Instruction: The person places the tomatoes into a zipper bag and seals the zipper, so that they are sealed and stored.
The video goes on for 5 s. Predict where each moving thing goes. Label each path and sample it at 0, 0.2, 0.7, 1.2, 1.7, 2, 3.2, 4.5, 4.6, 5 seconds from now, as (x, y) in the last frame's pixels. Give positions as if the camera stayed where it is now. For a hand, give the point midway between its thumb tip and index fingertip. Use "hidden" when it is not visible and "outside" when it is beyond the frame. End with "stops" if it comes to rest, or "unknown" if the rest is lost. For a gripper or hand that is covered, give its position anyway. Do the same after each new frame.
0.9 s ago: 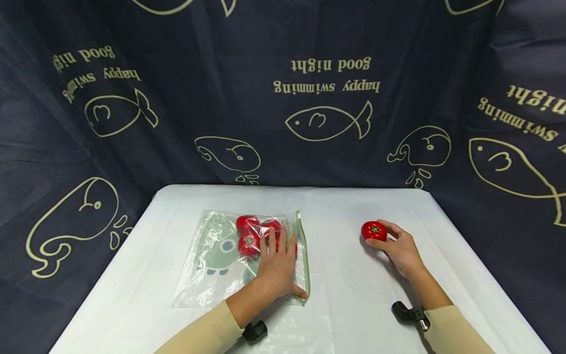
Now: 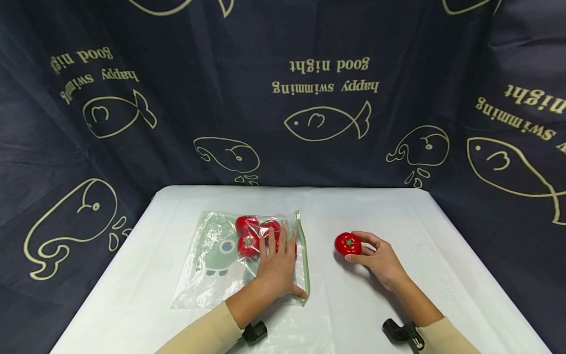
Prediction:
red tomato: (348, 245) (343, 247) (331, 251) (323, 252) (313, 254) (310, 253) (297, 251) (287, 250) (287, 250) hidden
right hand: (350, 247) (346, 250) (335, 254) (327, 254) (317, 256) (315, 255) (301, 254) stops

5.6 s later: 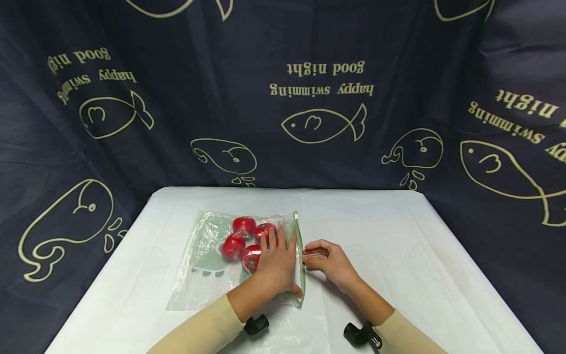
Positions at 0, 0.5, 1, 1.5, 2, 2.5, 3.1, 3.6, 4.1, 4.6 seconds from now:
right hand: (305, 255) (306, 260) (307, 266) (305, 285) (300, 302) stops

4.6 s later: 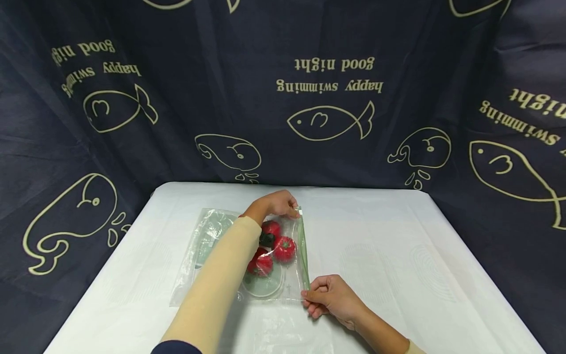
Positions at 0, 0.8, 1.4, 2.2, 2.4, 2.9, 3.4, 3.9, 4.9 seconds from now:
clear zipper bag with green print: (247, 256) (257, 260) (268, 269) (288, 264) (292, 262) (300, 255) (305, 250) (305, 247) (303, 245)
red tomato: (284, 249) (284, 250) (288, 256) (308, 244) (310, 241) (313, 233) (315, 229) (313, 229) (311, 227)
left hand: (296, 217) (287, 211) (280, 205) (275, 207) (273, 209) (270, 210) (270, 209) (267, 198) (263, 191)
right hand: (304, 299) (315, 292) (336, 270) (352, 230) (351, 220) (343, 201) (341, 195) stops

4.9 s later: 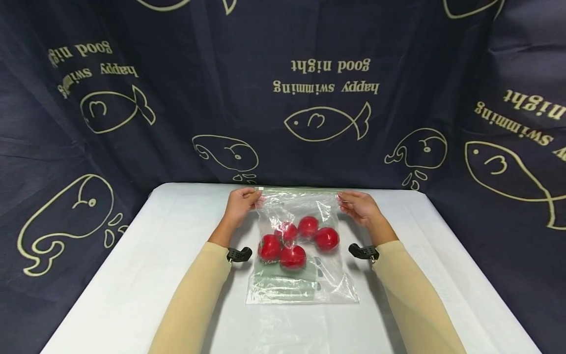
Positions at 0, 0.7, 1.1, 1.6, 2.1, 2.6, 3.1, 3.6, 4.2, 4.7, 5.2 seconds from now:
right hand: (340, 194) (340, 192) (333, 183) (299, 184) (274, 188) (267, 190) (265, 192) (267, 193) (272, 193) (279, 194) (287, 194)

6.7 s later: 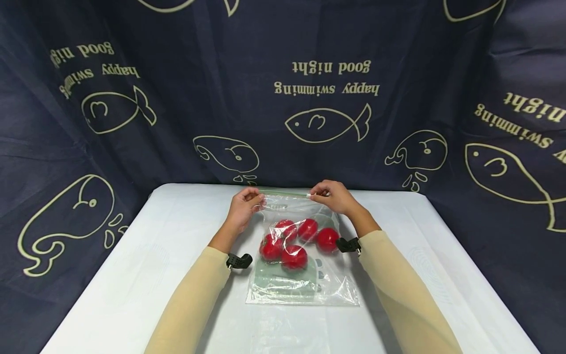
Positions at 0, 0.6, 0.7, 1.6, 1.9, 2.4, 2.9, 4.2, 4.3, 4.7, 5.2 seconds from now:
right hand: (311, 198) (318, 199) (320, 199) (328, 197) (331, 197) (337, 196) (341, 196) stops

